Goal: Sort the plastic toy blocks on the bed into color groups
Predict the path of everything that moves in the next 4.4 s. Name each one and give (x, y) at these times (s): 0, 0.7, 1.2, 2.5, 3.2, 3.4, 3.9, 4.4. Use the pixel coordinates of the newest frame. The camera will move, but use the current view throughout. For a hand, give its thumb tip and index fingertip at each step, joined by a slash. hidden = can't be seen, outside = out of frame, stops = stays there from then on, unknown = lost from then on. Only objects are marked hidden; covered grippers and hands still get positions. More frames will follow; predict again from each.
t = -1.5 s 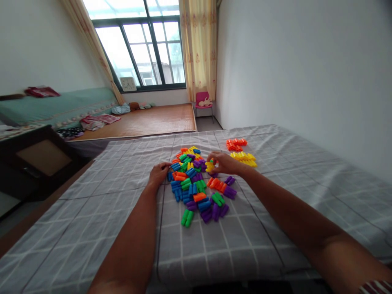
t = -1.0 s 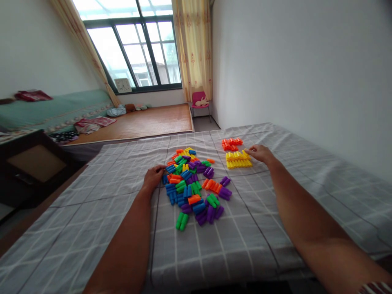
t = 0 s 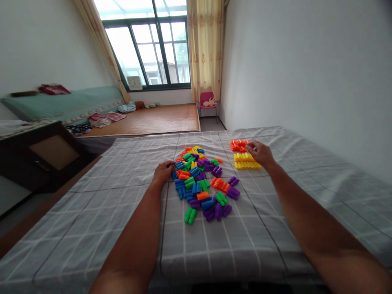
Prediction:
yellow toy block: hidden (197, 157) (206, 152) (262, 163) (264, 166) stops
left hand: (172, 166)/(176, 164) (173, 167)/(177, 164) (172, 166)/(176, 164) (171, 159)/(171, 158) (178, 162)/(179, 166) (177, 162)/(178, 170) (177, 161)/(178, 169) (177, 158)/(176, 153)
right hand: (246, 148)/(246, 148) (199, 160)/(201, 157) (205, 156)/(210, 153) (262, 164)/(265, 164) (236, 158)/(236, 159) (205, 157)/(205, 158) (189, 159)/(194, 157) (193, 157)/(194, 152)

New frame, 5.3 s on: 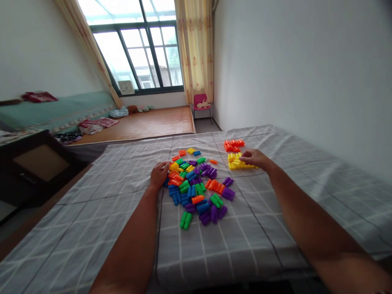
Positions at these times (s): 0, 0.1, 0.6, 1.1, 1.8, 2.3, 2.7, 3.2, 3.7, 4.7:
green toy block: (201, 161) (201, 161) (201, 161) (201, 161) (239, 136) (258, 148) (260, 148) (261, 151) stops
green toy block: (200, 189) (200, 189) (200, 189) (200, 189) (200, 189) (200, 189) (200, 189) (200, 189) (203, 190) (272, 144)
right hand: (238, 159)/(243, 159) (237, 160)/(241, 161) (232, 160)/(238, 163) (209, 159)/(204, 158) (240, 136)/(238, 134) (261, 146)/(261, 145) (257, 151)/(261, 148) (207, 178)/(199, 176) (206, 194)/(196, 188) (273, 145)/(275, 145)

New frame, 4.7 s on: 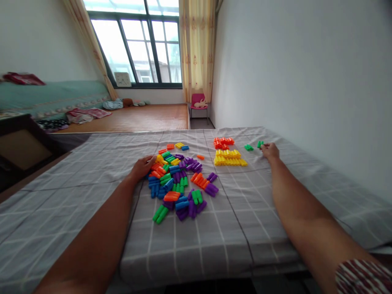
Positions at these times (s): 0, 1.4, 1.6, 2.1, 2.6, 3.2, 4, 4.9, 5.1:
green toy block: (260, 145) hidden (253, 150) stops
green toy block: (182, 184) (182, 184) (182, 184) (185, 189) (187, 166) (186, 163) (258, 146) stops
left hand: (157, 158)/(159, 161) (157, 158)/(159, 162) (158, 159)/(160, 162) (158, 159)/(160, 163) (162, 155)/(165, 154) (183, 169)/(185, 162) (164, 160)/(167, 158) (157, 156)/(161, 154) (154, 157)/(158, 156)
right hand: (262, 145)/(264, 146) (250, 141)/(248, 137) (216, 154)/(212, 152) (187, 196)/(177, 190) (190, 164)/(187, 167) (189, 166)/(188, 162) (263, 145)/(264, 145) (258, 144)/(261, 145) (260, 142)/(260, 140)

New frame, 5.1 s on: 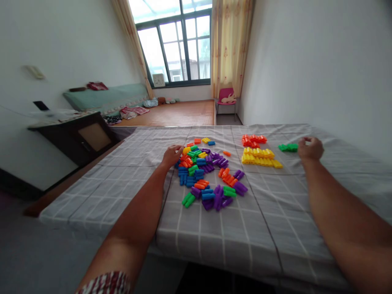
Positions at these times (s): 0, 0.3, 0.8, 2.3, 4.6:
green toy block: (194, 154) (193, 156) (211, 159) hidden (289, 153)
green toy block: hidden hidden hidden (194, 159) (297, 155)
left hand: (183, 148)/(186, 148) (195, 157)/(198, 153) (211, 159)/(213, 154) (192, 157)/(196, 153) (190, 154)/(191, 153)
right hand: (302, 141)/(303, 139) (288, 135)/(286, 131) (213, 164)/(212, 158) (274, 140)/(279, 145) unknown

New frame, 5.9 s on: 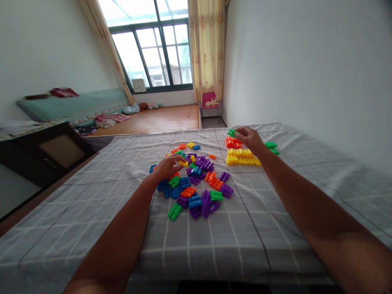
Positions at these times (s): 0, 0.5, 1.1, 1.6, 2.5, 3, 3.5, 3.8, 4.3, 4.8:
green toy block: (232, 133) (282, 148) (280, 153) hidden hidden hidden hidden hidden hidden hidden
green toy block: hidden hidden (179, 154) (178, 155) (216, 141) (286, 144) (279, 148) (277, 149) hidden hidden
left hand: (185, 166)/(186, 163) (182, 164)/(185, 164) (169, 157)/(173, 154) (178, 164)/(182, 157) (193, 157)/(192, 154) (167, 151)/(167, 150) (162, 152)/(162, 151) (163, 154)/(164, 153) (176, 162)/(181, 157) (178, 160)/(180, 155)
right hand: (233, 135)/(234, 134) (285, 148)/(289, 150) (287, 142)/(289, 145) (277, 134)/(278, 133) (221, 144)/(222, 140) (288, 144)/(292, 144) (284, 147)/(281, 146) (283, 148)/(279, 143) (289, 146)/(289, 138) unknown

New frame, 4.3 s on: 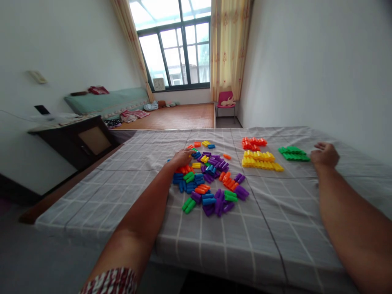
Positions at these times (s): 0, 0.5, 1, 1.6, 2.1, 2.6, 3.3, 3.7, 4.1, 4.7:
green toy block: hidden hidden (193, 155) (200, 146) (234, 142) (315, 149) (309, 153) (307, 152) (307, 152) hidden
green toy block: hidden hidden hidden hidden hidden hidden hidden hidden (180, 165) (192, 151)
left hand: (191, 159)/(195, 154) (193, 157)/(194, 152) (191, 155)/(193, 152) (199, 151)/(199, 147) (213, 154)/(212, 148) (170, 147)/(170, 145) (175, 152)/(176, 151) (182, 167)/(184, 159) (179, 167)/(184, 163) (194, 156)/(191, 156)

